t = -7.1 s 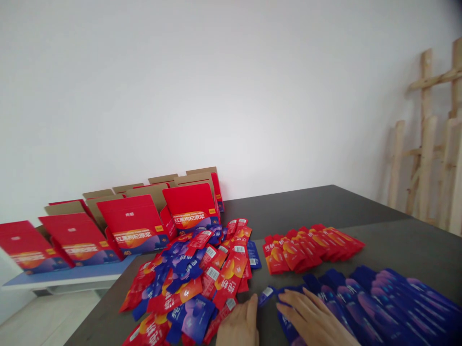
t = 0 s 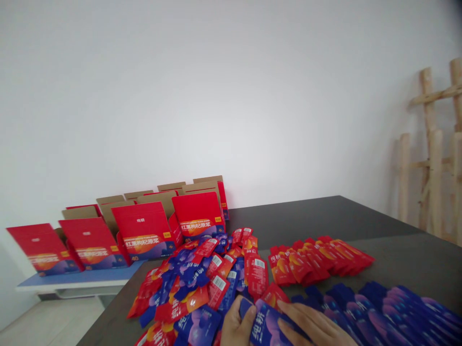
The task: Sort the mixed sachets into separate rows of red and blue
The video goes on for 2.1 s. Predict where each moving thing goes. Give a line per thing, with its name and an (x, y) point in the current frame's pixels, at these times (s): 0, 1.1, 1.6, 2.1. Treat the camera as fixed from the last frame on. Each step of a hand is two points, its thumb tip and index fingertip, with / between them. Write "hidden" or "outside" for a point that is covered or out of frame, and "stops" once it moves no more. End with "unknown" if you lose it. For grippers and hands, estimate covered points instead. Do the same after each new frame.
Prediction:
red sachet: (274, 295) (262, 307) (258, 308) (259, 316)
left hand: (255, 306)/(252, 317) (249, 321)/(253, 292) (245, 308)/(242, 286) (248, 313)/(246, 287)

